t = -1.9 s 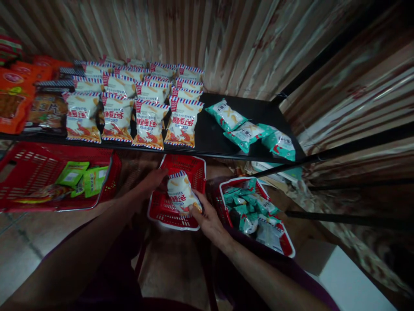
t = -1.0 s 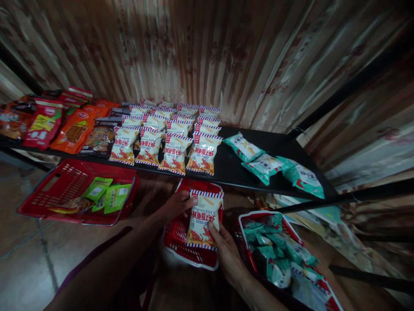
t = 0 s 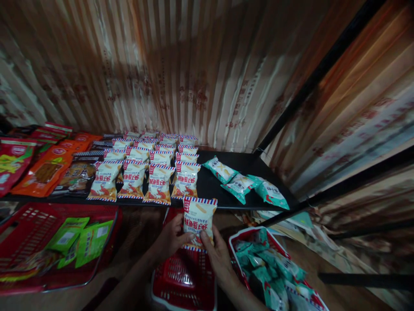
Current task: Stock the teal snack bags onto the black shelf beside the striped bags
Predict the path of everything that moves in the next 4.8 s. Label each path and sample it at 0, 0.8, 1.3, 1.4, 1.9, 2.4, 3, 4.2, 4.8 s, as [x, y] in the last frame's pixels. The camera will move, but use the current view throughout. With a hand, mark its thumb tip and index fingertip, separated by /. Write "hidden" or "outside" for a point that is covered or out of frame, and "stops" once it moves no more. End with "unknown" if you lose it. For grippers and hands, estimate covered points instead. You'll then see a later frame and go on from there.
white snack bag with striped edges: [198, 222] [200, 203] [196, 200] [194, 196] [194, 189] stops
left hand: [195, 236]/[193, 219] [192, 213]/[186, 196] [186, 210]/[180, 196] [185, 207]/[178, 193] [183, 199]/[178, 185] [184, 200]/[179, 186] [186, 210]/[192, 198] [185, 205]/[186, 194] [185, 205]/[185, 193]

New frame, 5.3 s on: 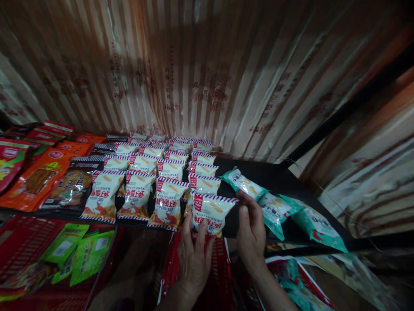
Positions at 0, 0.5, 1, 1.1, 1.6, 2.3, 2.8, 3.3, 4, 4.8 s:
white snack bag with striped edges: [210, 214] [211, 214] [209, 211] [208, 210] [208, 206] [206, 205] [206, 205] [203, 204] stops
left hand: [206, 236]/[205, 222] [206, 234]/[205, 220] [206, 231]/[204, 217] [205, 230]/[204, 215] [203, 226]/[205, 209] [203, 226]/[204, 208] [200, 226]/[202, 209] [196, 228]/[199, 209] [192, 233]/[196, 217] [178, 217]/[165, 201]
right hand: [244, 207]/[243, 195] [216, 155]/[215, 153] [212, 151]/[210, 153] [212, 151]/[211, 153] [211, 149]/[210, 150] [219, 150]/[216, 152] [219, 215]/[229, 197] [206, 221]/[218, 201] [204, 217]/[217, 199] [202, 218]/[217, 198]

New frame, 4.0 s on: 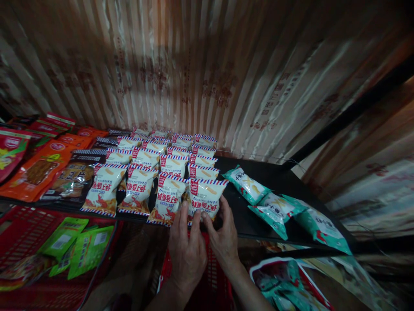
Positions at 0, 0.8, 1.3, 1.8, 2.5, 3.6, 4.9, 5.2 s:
left hand: [193, 229]/[198, 213] [180, 213]/[167, 196] [181, 211]/[171, 195] [181, 213]/[174, 196] [193, 223]/[202, 211] [201, 233]/[210, 218] stops
right hand: [205, 214]/[219, 196] [204, 214]/[219, 195] [206, 214]/[223, 195] [205, 215]/[222, 195] [206, 212]/[222, 192] [222, 160]/[225, 152] [216, 146]/[216, 148] unknown

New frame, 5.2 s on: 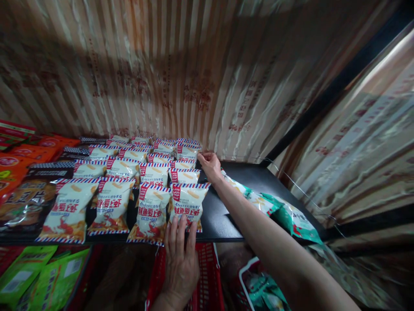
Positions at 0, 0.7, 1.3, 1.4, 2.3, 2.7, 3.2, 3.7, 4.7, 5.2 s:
white snack bag with striped edges: [188, 205] [188, 205] [188, 205] [188, 205] [191, 209] [190, 208] [188, 208] [190, 212] [200, 212] [188, 210]
left hand: [186, 243]/[195, 225] [186, 244]/[194, 224] [188, 243]/[194, 222] [190, 243]/[194, 223] [194, 239]/[197, 222] [193, 240]/[197, 222] [187, 241]/[190, 221] [187, 251]/[191, 231] [168, 258]/[175, 239] [164, 244]/[160, 224]

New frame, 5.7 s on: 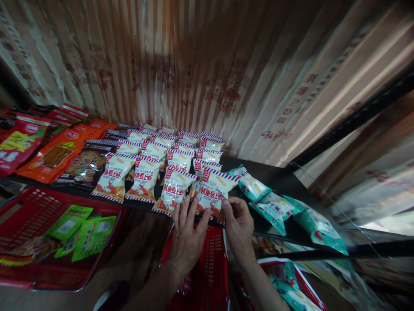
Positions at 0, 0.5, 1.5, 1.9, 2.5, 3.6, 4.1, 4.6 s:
white snack bag with striped edges: [213, 194] [212, 195] [210, 197] [212, 197] [208, 196] [208, 197] [205, 194] [204, 194]
left hand: [202, 223]/[209, 210] [201, 224]/[207, 211] [201, 224]/[210, 211] [202, 224]/[211, 210] [202, 227]/[208, 210] [202, 234]/[210, 217] stops
right hand: [225, 201]/[227, 203] [223, 202]/[225, 197] [220, 202]/[228, 189] [218, 203]/[226, 191] [212, 206]/[226, 189] [213, 209]/[224, 195] [212, 209]/[220, 193] [211, 210]/[221, 194]

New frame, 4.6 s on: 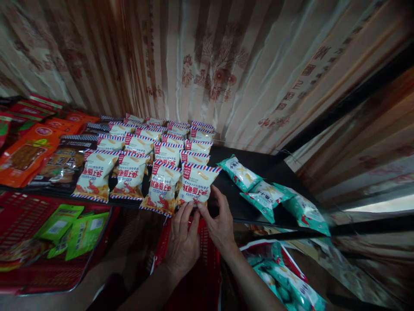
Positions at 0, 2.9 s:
left hand: [192, 226]/[199, 211] [174, 273]/[180, 261]
right hand: [201, 203]/[211, 186] [228, 293]/[220, 287]

